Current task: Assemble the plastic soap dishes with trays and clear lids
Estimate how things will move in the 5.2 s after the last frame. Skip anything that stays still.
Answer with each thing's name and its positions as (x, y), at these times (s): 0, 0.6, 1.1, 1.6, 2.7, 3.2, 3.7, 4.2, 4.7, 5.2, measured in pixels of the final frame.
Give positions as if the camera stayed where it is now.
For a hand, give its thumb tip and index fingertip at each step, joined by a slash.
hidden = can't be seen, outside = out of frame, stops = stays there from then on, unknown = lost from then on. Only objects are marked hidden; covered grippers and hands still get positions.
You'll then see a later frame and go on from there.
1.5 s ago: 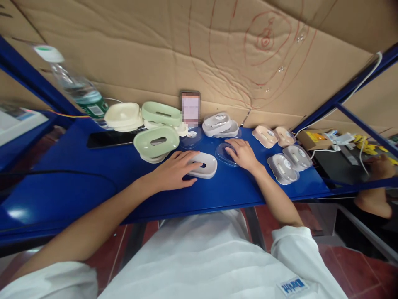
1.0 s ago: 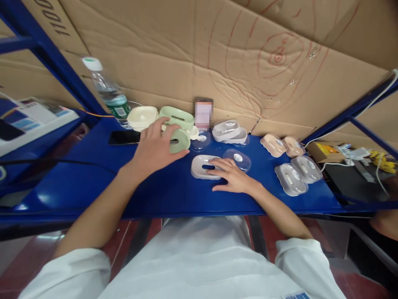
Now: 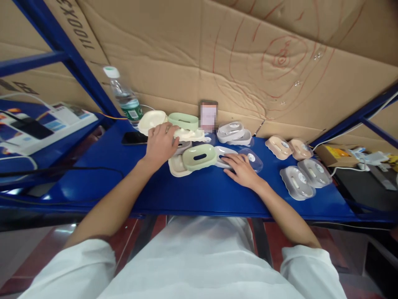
lilac slotted soap tray: (226, 157) (227, 154) (227, 155) (246, 148) (222, 170) (220, 171) (219, 172) (224, 172) (271, 154) (269, 156)
clear plastic lid: (251, 160) (251, 160) (251, 160) (251, 160) (247, 155) (221, 168) (219, 169) (224, 169) (271, 152) (270, 153)
green slotted soap tray: (200, 157) (200, 157) (200, 157) (200, 157) (200, 157) (200, 157) (200, 157) (200, 157) (201, 152) (215, 163)
cream soap dish base: (152, 122) (184, 126) (205, 145) (227, 162) (221, 180) (220, 179) (218, 180) (223, 180) hidden hidden
lilac slotted soap tray: (181, 148) (181, 148) (181, 148) (181, 148) (181, 148) (181, 148) (181, 148) (181, 148) (181, 148) (171, 145)
left hand: (178, 136)/(179, 126) (170, 128)/(167, 120) (205, 159)/(202, 144) (214, 176)/(218, 174) (208, 181)/(211, 176) (207, 180)/(217, 157) (208, 179)/(217, 161) (207, 178)/(216, 160) (204, 168)/(211, 160) (194, 155)/(189, 153)
right hand: (225, 168)/(220, 158) (226, 165)/(224, 158) (224, 164)/(222, 160) (252, 144)/(249, 150) (231, 169)/(227, 161) (227, 185)/(219, 165) (223, 183)/(213, 166) (228, 183)/(218, 165) (248, 158)/(247, 144) (225, 173)/(220, 165)

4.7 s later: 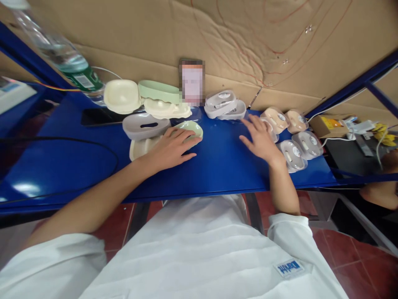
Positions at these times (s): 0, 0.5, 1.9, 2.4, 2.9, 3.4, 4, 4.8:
green slotted soap tray: (186, 133) (205, 145) (202, 142) (215, 137) (215, 130) (215, 130) (215, 130) (209, 133)
cream soap dish base: (143, 149) (143, 149) (202, 153) (213, 148) (214, 140) (214, 140) hidden hidden
lilac slotted soap tray: (146, 126) (139, 125) (162, 138) stops
clear plastic lid: (220, 101) (220, 101) (220, 101) (220, 101) (220, 101) (220, 100) (214, 129) (210, 131)
left hand: (193, 151)/(200, 141) (179, 137)/(174, 134) (194, 156)/(198, 146) (180, 128)/(173, 109) (182, 132)/(175, 114) (200, 165)/(213, 158) (199, 159)/(208, 151) (195, 148)/(201, 137)
right hand: (241, 136)/(240, 120) (217, 155)/(211, 146) (211, 156)/(202, 150) (216, 150)/(213, 140) (220, 128)/(218, 122) (224, 109)/(227, 93) (217, 142)/(218, 126) (218, 142)/(216, 127)

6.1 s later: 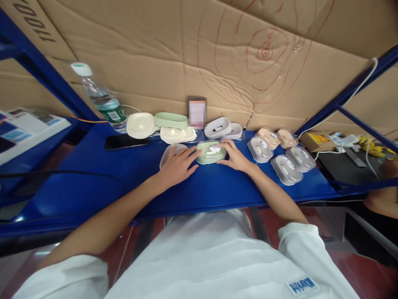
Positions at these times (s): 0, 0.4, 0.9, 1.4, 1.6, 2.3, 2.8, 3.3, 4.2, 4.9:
green slotted soap tray: (211, 153) (218, 158) (254, 136) (284, 150) (296, 167) (287, 131) (280, 137) stops
lilac slotted soap tray: (173, 157) (173, 157) (173, 157) (173, 157) (173, 157) (173, 157) (173, 157) (198, 160) (201, 161) (225, 137)
clear plastic lid: (211, 150) (219, 155) (254, 133) (284, 148) (297, 165) (288, 129) (281, 135) stops
cream soap dish base: (178, 136) (178, 136) (178, 136) (178, 136) (178, 136) (178, 136) (178, 136) (178, 136) (178, 135) (213, 163)
cream soap dish base: (178, 133) (178, 133) (178, 133) (178, 133) (178, 133) (178, 133) (178, 133) (178, 133) (177, 131) (215, 157)
left hand: (196, 164)/(200, 152) (199, 165)/(205, 155) (202, 167)/(207, 160) (201, 167)/(207, 163) (202, 171)/(207, 167) (202, 173)/(206, 171) (199, 169)/(202, 159) (198, 171)/(210, 165) (180, 145)/(181, 134) (201, 168)/(205, 165)
right hand: (217, 165)/(216, 147) (224, 170)/(218, 149) (256, 145)/(262, 132) (289, 160)/(291, 149) (305, 178)/(305, 168) (286, 134)/(296, 129) (246, 139)/(250, 127) (225, 148)/(222, 138) (205, 179)/(198, 160) (231, 150)/(226, 143)

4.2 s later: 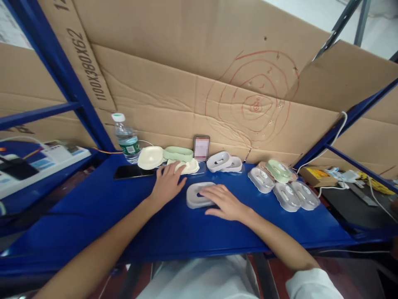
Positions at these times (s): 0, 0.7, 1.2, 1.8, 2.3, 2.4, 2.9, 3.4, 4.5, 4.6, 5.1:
lilac slotted soap tray: (203, 194) (225, 172) (216, 194) (213, 200) (210, 200) (210, 199) (210, 196) (210, 195) (210, 196) (209, 196) (213, 209)
cream soap dish base: (183, 168) (214, 197) (205, 202) (210, 211) (208, 212) (208, 211) (210, 206) (210, 206) (209, 206) (209, 206) (212, 221)
cream soap dish base: (183, 164) (216, 191) (202, 185) (193, 186) (174, 190) stops
clear plastic lid: (197, 169) (197, 169) (197, 169) (197, 169) (197, 169) (197, 169) (197, 169) (197, 169) (196, 173) (200, 178) (212, 184)
left hand: (184, 177)/(186, 166) (202, 202)/(206, 198) (198, 203)/(202, 186) (184, 198)/(195, 187) (205, 214)/(208, 202) (204, 214)/(208, 202) (206, 210)/(210, 199) (204, 209)/(207, 199) (200, 186)/(198, 173) (200, 190)/(202, 179) (203, 223)/(210, 210)
right hand: (206, 214)/(200, 193) (231, 184)/(227, 176) (220, 207)/(213, 201) (213, 220)/(206, 208) (214, 214)/(202, 207) (213, 215)/(203, 206) (217, 210)/(209, 199) (216, 207)/(210, 200) (221, 197)/(213, 189) (221, 197)/(213, 189) (226, 192)/(218, 185)

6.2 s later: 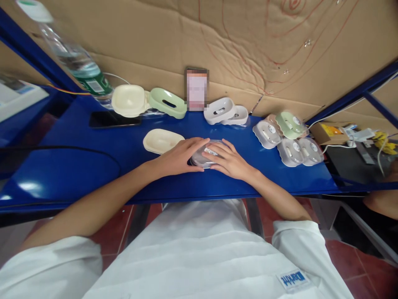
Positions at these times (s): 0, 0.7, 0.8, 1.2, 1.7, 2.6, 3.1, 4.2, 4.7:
lilac slotted soap tray: (208, 154) (218, 146) (225, 141) (255, 130) (330, 157) (312, 139) (311, 147) stops
cream soap dish base: (164, 142) (164, 142) (164, 142) (164, 142) (164, 142) (177, 144) (199, 143) (206, 157) (206, 155)
clear plastic lid: (209, 151) (219, 143) (226, 138) (256, 127) (332, 154) (313, 136) (313, 143) stops
lilac slotted soap tray: (219, 110) (219, 110) (219, 110) (219, 110) (219, 110) (219, 110) (218, 109) (207, 146) (207, 144)
left hand: (204, 169)/(209, 140) (201, 161)/(208, 140) (201, 160)/(209, 141) (200, 159)/(208, 146) (200, 160)/(206, 154) (195, 156)/(193, 149) (194, 155)/(198, 143) (199, 156)/(203, 149) (198, 155)/(200, 146)
right hand: (210, 167)/(200, 156) (221, 160)/(216, 140) (226, 155)/(223, 134) (255, 140)/(258, 124) (324, 158)/(343, 152) (300, 134)/(311, 127) (225, 127)/(217, 113) (223, 123)/(217, 112) (224, 131)/(222, 119)

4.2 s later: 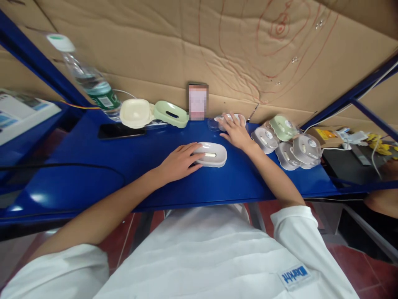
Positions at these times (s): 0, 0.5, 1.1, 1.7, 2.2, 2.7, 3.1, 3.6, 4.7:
lilac slotted soap tray: (209, 154) (208, 152) (208, 153) (207, 153) (208, 152) (205, 151) (207, 154) (210, 155) (231, 155)
lilac slotted soap tray: (233, 121) (233, 121) (233, 121) (233, 121) (233, 121) (233, 121) (233, 121) (237, 127) (201, 134)
clear plastic lid: (220, 125) (224, 126) (208, 149) (207, 149) (208, 147) (205, 146) (207, 149) (210, 150) (232, 150)
clear plastic lid: hidden hidden (241, 134) (241, 134) (241, 134) (241, 134) (241, 134) (239, 134) (219, 132)
left hand: (201, 163)/(205, 156) (201, 162)/(202, 153) (203, 162)/(204, 143) (202, 162)/(202, 141) (201, 161)/(202, 141) (202, 158)/(200, 138) (201, 161)/(203, 141) (202, 162)/(204, 144) (206, 161)/(207, 143)
right hand: (223, 131)/(217, 121) (225, 139)/(222, 127) (220, 157)/(210, 145) (215, 160)/(204, 151) (233, 136)/(232, 123) (214, 161)/(208, 142) (214, 165)/(210, 146) (245, 121)/(249, 119) (236, 162)/(227, 146)

